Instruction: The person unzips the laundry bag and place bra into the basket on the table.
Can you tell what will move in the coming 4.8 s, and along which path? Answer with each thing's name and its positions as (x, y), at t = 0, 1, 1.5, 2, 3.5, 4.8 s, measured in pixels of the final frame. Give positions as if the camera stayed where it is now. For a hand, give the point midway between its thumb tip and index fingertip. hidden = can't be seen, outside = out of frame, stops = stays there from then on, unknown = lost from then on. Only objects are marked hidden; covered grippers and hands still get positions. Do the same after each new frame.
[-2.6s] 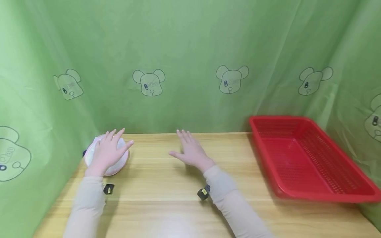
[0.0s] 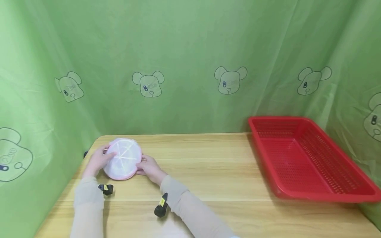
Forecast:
round white mesh laundry bag with pink trim: (122, 159) (145, 160) (158, 163) (170, 168) (182, 171) (188, 171)
left hand: (123, 148) (146, 151) (158, 154) (168, 158) (183, 146) (193, 149)
right hand: (147, 160) (166, 160) (180, 162) (192, 165) (208, 164) (210, 161)

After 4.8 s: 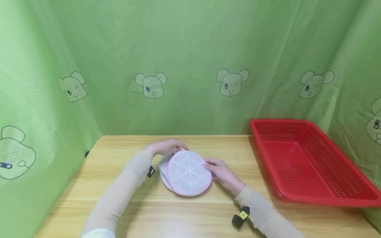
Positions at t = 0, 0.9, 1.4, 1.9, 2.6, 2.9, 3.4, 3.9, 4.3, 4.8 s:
left hand: (194, 150) (189, 152) (188, 153) (187, 153) (184, 152) (182, 152) (181, 153) stops

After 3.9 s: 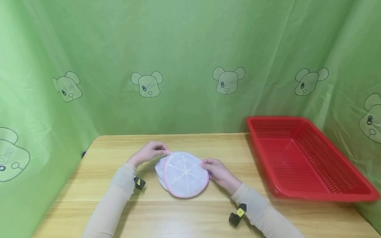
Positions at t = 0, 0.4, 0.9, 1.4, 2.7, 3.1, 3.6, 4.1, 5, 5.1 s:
left hand: (178, 152) (176, 153) (176, 153) (175, 154) (172, 156) (172, 156) (171, 157) (171, 159) stops

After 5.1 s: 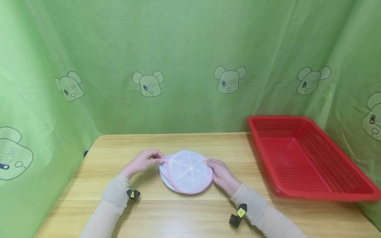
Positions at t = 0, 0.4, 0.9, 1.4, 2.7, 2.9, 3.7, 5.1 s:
left hand: (174, 160) (174, 162) (175, 163) (175, 164) (175, 158) (176, 157) (181, 153) (181, 153)

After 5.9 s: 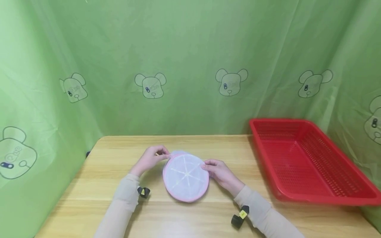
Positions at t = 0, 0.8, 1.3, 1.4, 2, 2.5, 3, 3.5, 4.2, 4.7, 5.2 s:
left hand: (179, 155) (177, 157) (176, 158) (176, 158) (175, 159) stops

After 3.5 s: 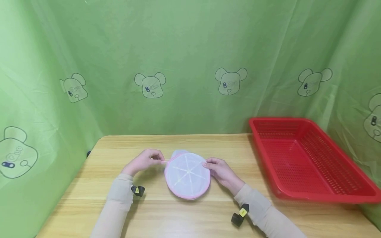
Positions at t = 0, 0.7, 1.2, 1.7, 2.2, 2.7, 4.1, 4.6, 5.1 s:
left hand: (173, 162) (173, 164) (173, 164) (174, 161) (176, 159) (178, 155) (181, 156) (180, 154) (178, 154)

